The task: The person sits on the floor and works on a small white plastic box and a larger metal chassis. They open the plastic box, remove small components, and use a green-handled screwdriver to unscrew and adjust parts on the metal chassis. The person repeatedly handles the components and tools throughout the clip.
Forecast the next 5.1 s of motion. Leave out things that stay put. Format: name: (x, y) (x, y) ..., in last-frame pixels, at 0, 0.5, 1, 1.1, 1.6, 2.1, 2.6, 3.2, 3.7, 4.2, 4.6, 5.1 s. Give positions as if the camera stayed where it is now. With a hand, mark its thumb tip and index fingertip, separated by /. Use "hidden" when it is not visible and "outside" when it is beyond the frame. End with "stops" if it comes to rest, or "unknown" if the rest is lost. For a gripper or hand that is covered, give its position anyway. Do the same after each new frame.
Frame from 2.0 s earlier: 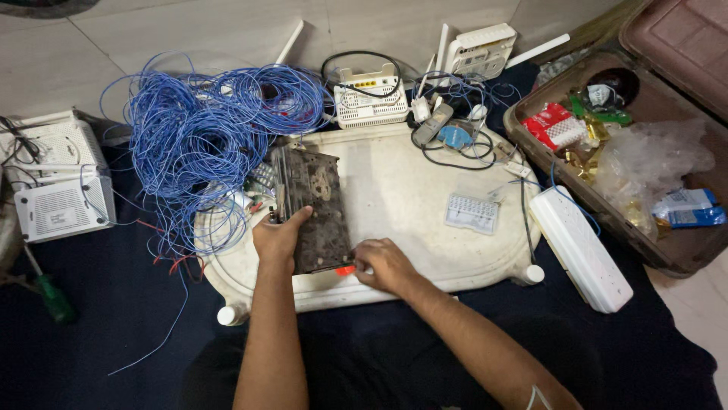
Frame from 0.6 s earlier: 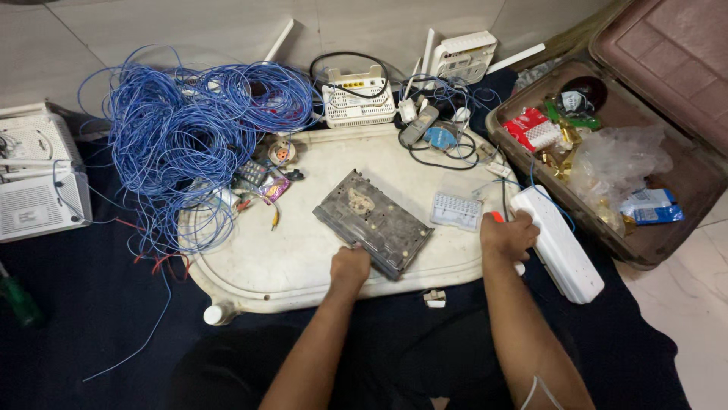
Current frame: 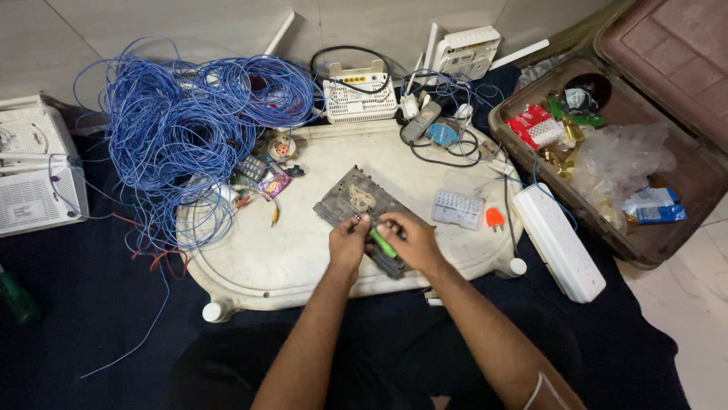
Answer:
light green screwdriver: (380, 240) (375, 231) (395, 216) (401, 212) (410, 207) (410, 206) (402, 210) (386, 216) (419, 205) (433, 208) (433, 210) (441, 213)
left hand: (366, 217)/(369, 221) (336, 215)/(309, 194) (331, 229)/(303, 220) (334, 231)/(305, 223) (348, 254)/(319, 251) (335, 248)/(319, 246) (335, 244)/(318, 227) (382, 209)/(378, 197) (423, 204)/(427, 198) (438, 213)/(439, 204) (438, 213)/(438, 205) (434, 223)/(443, 208)
right hand: (380, 230)/(382, 218) (379, 240)/(375, 224) (399, 223)/(394, 209) (405, 223)/(405, 207) (414, 212)/(411, 199) (413, 212)/(412, 200) (405, 217)/(406, 204) (386, 223)/(389, 209) (456, 207)/(457, 200) (464, 209)/(468, 206) (462, 207)/(463, 200) (464, 218)/(461, 204)

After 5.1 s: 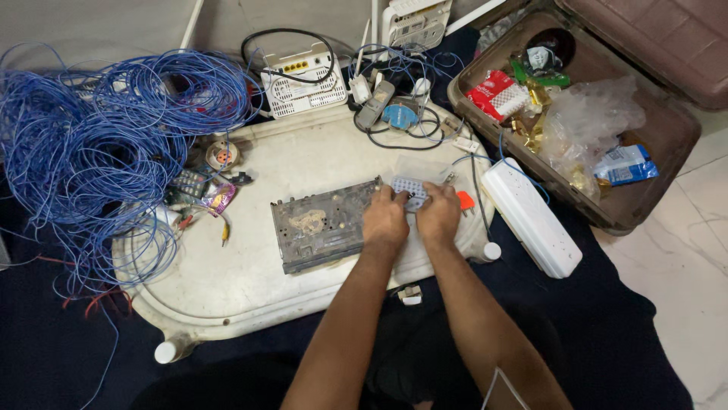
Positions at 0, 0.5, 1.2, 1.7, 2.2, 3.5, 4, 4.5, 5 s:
light green screwdriver: (405, 200) (405, 205) (407, 201) (408, 202) (396, 197) (325, 228) (326, 232) (325, 223) (330, 225)
left hand: (399, 213)/(406, 195) (398, 216)/(406, 200) (404, 208)/(408, 194) (408, 209)/(407, 197) (399, 194)/(397, 186) (327, 227)/(332, 224) (326, 226)/(323, 229) (330, 224)/(326, 212) (335, 224)/(332, 211)
right hand: (431, 200)/(426, 186) (437, 197)/(435, 188) (430, 188)/(431, 185) (425, 190)/(429, 188) (418, 177)/(420, 176) (338, 217)/(336, 213) (341, 218)/(341, 216) (342, 209)/(339, 205) (349, 202)/(346, 201)

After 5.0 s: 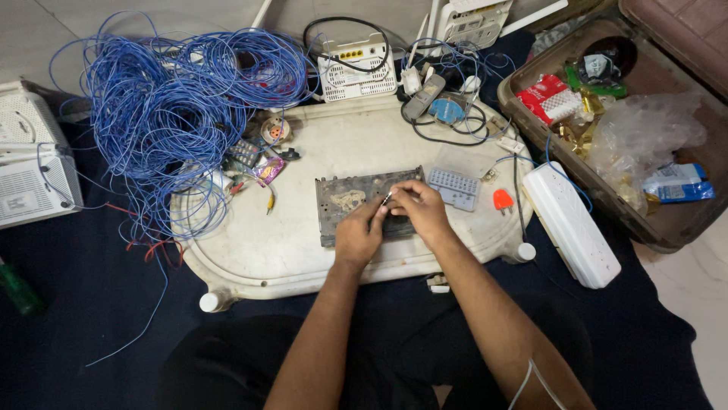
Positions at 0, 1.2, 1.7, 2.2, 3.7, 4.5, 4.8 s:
light green screwdriver: (378, 208) (372, 225) (380, 206) (363, 197) (349, 202) stops
left hand: (382, 208)/(381, 196) (362, 201)/(359, 197) (320, 232)/(313, 203) (341, 239)/(324, 202) stops
right hand: (396, 191)/(393, 191) (368, 215)/(368, 199) (373, 211)/(372, 202) (359, 202)/(363, 167) (343, 207)/(345, 178) (341, 209)/(343, 179) (338, 211)/(340, 183)

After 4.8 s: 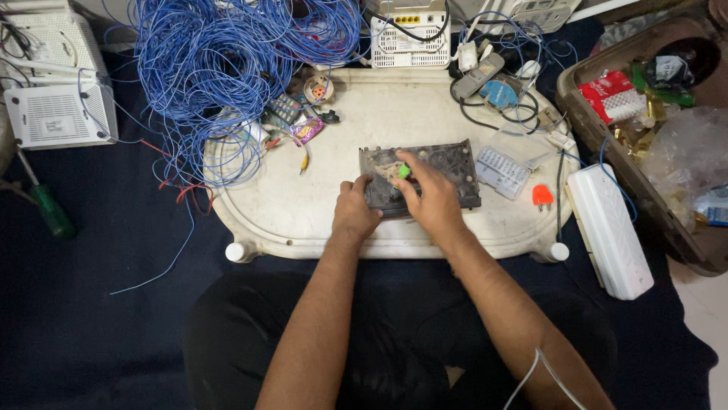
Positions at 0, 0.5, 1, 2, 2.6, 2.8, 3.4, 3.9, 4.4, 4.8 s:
left hand: (380, 216)/(369, 177) (382, 196)/(385, 171) (387, 199)/(390, 183) (375, 200)/(380, 190) (377, 201)/(381, 191) (378, 201)/(381, 191) (378, 201)/(381, 192) (380, 201)/(382, 191) (385, 198)/(389, 186) (384, 200)/(389, 188)
right hand: (392, 182)/(400, 153) (397, 187)/(392, 161) (398, 181)/(401, 158) (407, 177)/(406, 158) stops

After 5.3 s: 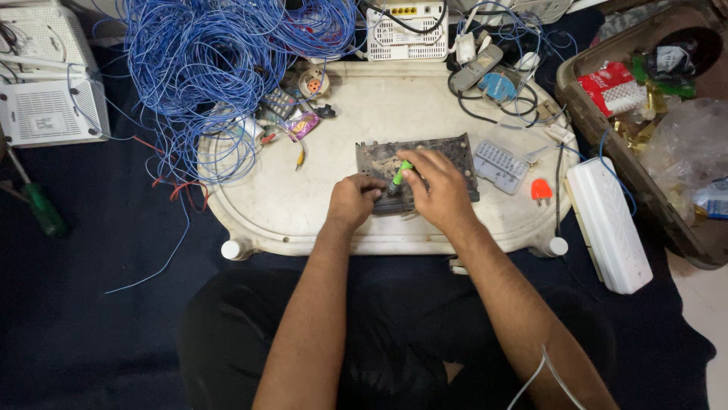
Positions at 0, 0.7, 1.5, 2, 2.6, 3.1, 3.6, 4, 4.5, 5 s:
left hand: (380, 193)/(383, 184) (384, 194)/(385, 183) (395, 194)/(393, 179) (392, 189)/(393, 174) (393, 190)/(392, 176) (394, 192)/(391, 178) (378, 208)/(355, 160) stops

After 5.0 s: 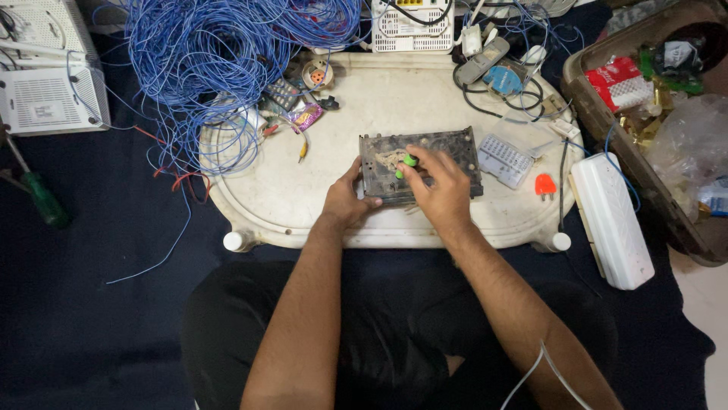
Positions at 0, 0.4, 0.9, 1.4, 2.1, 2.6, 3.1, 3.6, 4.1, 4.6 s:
right hand: (401, 167)/(409, 147) (402, 167)/(410, 148) (403, 167)/(410, 148) (400, 170)/(402, 152) (405, 168)/(408, 147) (404, 173)/(404, 153) (398, 174)/(401, 149) stops

